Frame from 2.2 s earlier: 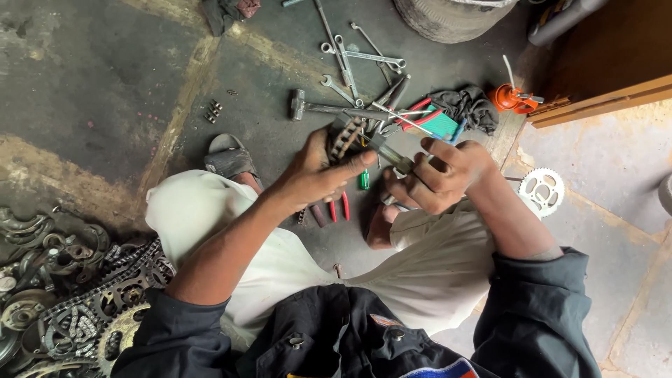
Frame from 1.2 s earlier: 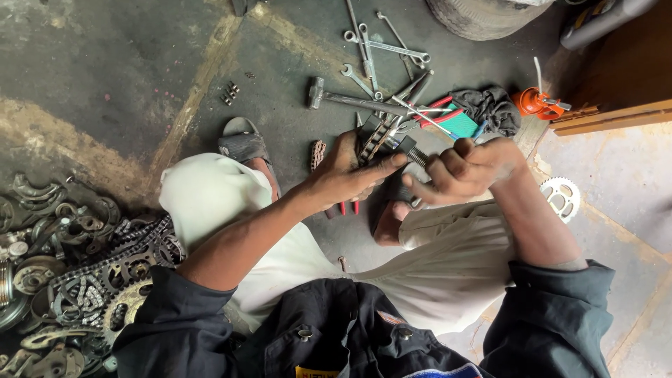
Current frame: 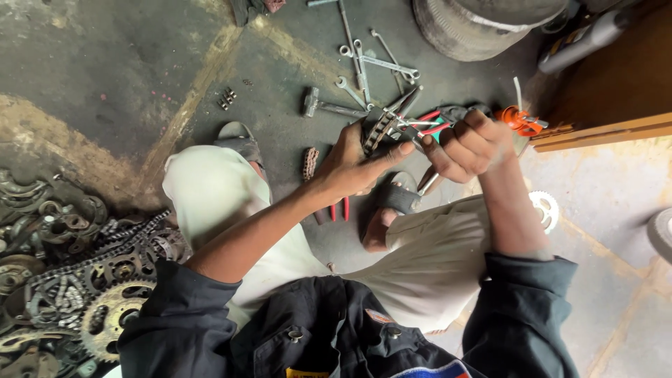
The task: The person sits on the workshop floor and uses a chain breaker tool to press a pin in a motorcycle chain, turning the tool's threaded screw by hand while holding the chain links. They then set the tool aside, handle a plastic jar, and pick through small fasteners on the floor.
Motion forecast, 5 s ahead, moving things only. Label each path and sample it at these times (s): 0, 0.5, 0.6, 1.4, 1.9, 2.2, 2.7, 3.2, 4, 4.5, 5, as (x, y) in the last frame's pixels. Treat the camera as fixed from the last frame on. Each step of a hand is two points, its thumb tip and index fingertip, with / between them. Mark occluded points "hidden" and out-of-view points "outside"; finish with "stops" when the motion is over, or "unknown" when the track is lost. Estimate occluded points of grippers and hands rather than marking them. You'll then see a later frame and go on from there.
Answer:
chain breaker tool: (404, 138) (394, 139) (398, 140) (399, 144) (402, 142) (404, 152) (404, 151) (396, 143) (424, 124) (427, 118) (407, 131)
motorcycle chain: (379, 131) (371, 135) (373, 135) (375, 138) (377, 135) (377, 146) (377, 142) (366, 138) (402, 117) (404, 112) (386, 126)
left hand: (410, 152)/(393, 151) (399, 149)/(388, 147) (396, 151)/(382, 159) (402, 157)/(387, 111) (403, 153)/(395, 140) (411, 172)/(398, 136) (409, 164)/(396, 137) (396, 157)/(380, 138) (425, 147)/(408, 104) (420, 138)/(409, 100) (407, 148)/(388, 103)
right hand: (434, 130)/(428, 137) (422, 148)/(417, 154) (421, 154)/(417, 157) (419, 158)/(419, 155) (425, 155)/(427, 152) (430, 161)/(432, 164) (427, 154)/(433, 163) (411, 156)/(408, 154) (455, 140)/(439, 123) (458, 131)/(446, 124) (414, 138)/(428, 132)

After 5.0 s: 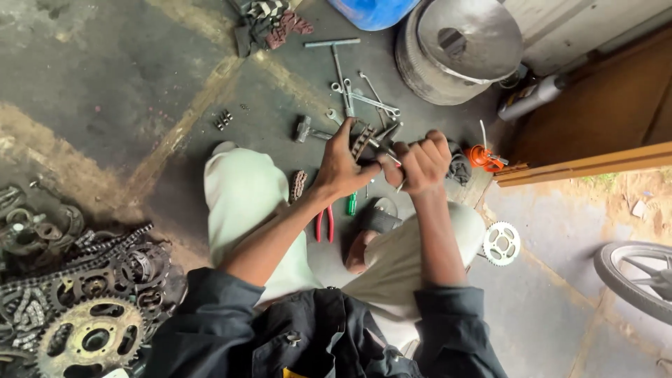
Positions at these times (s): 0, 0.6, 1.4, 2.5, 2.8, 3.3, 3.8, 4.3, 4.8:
chain breaker tool: (380, 146) (386, 143) (382, 137) (379, 135) (392, 129) (388, 129) (381, 120) (354, 142) (354, 145)
motorcycle chain: (361, 142) (306, 177) (313, 182) (317, 174) (316, 170) (372, 120) (334, 187) (315, 196) (320, 185)
left hand: (380, 163)/(363, 122) (378, 137)/(367, 135) (375, 131)/(371, 144) (395, 135)/(378, 142) (407, 128)/(395, 128) (400, 108)/(387, 137) (384, 100)/(378, 126) (350, 127)/(336, 146) (339, 126)/(343, 142)
right hand: (386, 151)/(399, 147) (427, 127)/(398, 138) (420, 138)/(406, 134) (418, 110)/(417, 140) (422, 99)/(428, 132) (415, 102)/(421, 118) (395, 103)/(408, 120) (390, 160)/(396, 137) (391, 169)/(392, 161)

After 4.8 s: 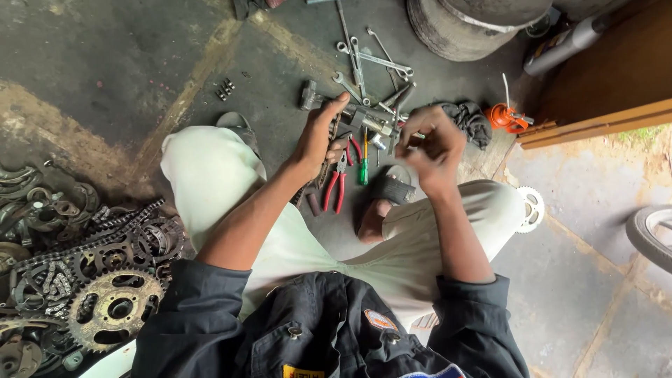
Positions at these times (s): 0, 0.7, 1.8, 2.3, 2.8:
chain breaker tool: (360, 119) (368, 114) (379, 111) (397, 111) (446, 78)
motorcycle chain: (326, 163) (335, 151) (340, 121) (367, 117) (334, 151)
left hand: (343, 97)/(349, 116) (351, 97)/(347, 123) (359, 105)/(353, 129) (391, 135)/(383, 129) (350, 125)/(339, 119)
right hand: (401, 144)/(402, 135) (413, 166)/(407, 137) (449, 124)/(432, 103) (407, 127)/(405, 121) (446, 101)/(453, 99)

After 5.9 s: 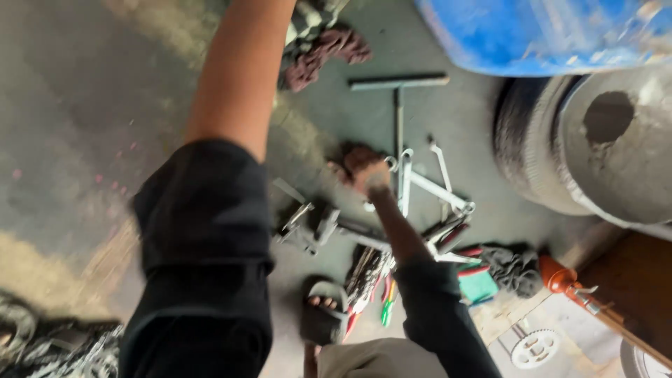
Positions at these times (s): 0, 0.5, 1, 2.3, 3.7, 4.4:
clear plastic jar: hidden hidden (266, 97) (283, 300) (282, 320) (280, 321)
round plastic jar lid: hidden hidden hidden (262, 291) (160, 338) (160, 338)
bunch of small nuts and bolts: hidden hidden hidden hidden (290, 326) (277, 364)
right hand: (334, 167)/(351, 167) (310, 175)/(326, 174) (333, 172)/(331, 168) (300, 334)/(310, 276) (293, 351)/(301, 293) (299, 314)/(284, 301)

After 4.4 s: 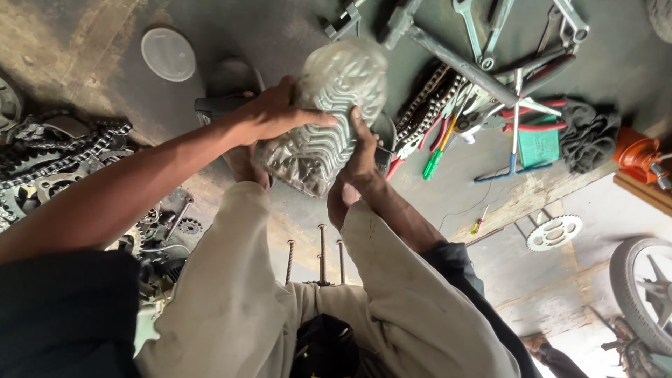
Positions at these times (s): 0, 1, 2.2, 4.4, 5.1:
chain breaker tool: (344, 21) (344, 21) (344, 21) (344, 21) outside
clear plastic jar: (323, 118) (303, 128) (284, 109) hidden outside
bunch of small nuts and bolts: (299, 166) (324, 97) (367, 63) (367, 63) (377, 56)
left hand: (332, 129)/(308, 88) (310, 121)/(279, 117) (269, 146)/(269, 73) unknown
right hand: (355, 114)/(327, 105) (337, 132)/(307, 127) (298, 154)/(286, 147) (402, 66)/(390, 63) outside

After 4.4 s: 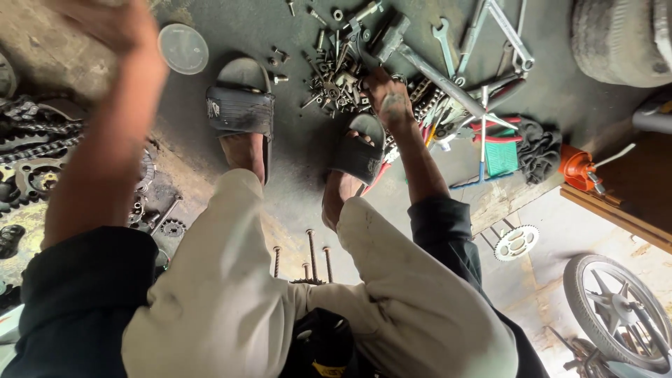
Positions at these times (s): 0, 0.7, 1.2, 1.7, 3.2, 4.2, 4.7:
chain breaker tool: (358, 35) (365, 19) (368, 16) (369, 21) (295, 77) (275, 70) (272, 65)
metal hammer: (418, 62) (418, 62) (418, 62) (418, 62) (474, 136) (494, 105) (494, 105)
bunch of small nuts and bolts: (338, 80) (355, 74) (351, 69) (346, 78) (346, 78) (370, 28) (376, 35)
right hand: (377, 83)/(366, 81) (390, 6)/outside (398, 5)/outside (376, 53)/(374, 54) (431, 111)/(440, 96) (357, 46)/(402, 13) (291, 42)/(288, 12)

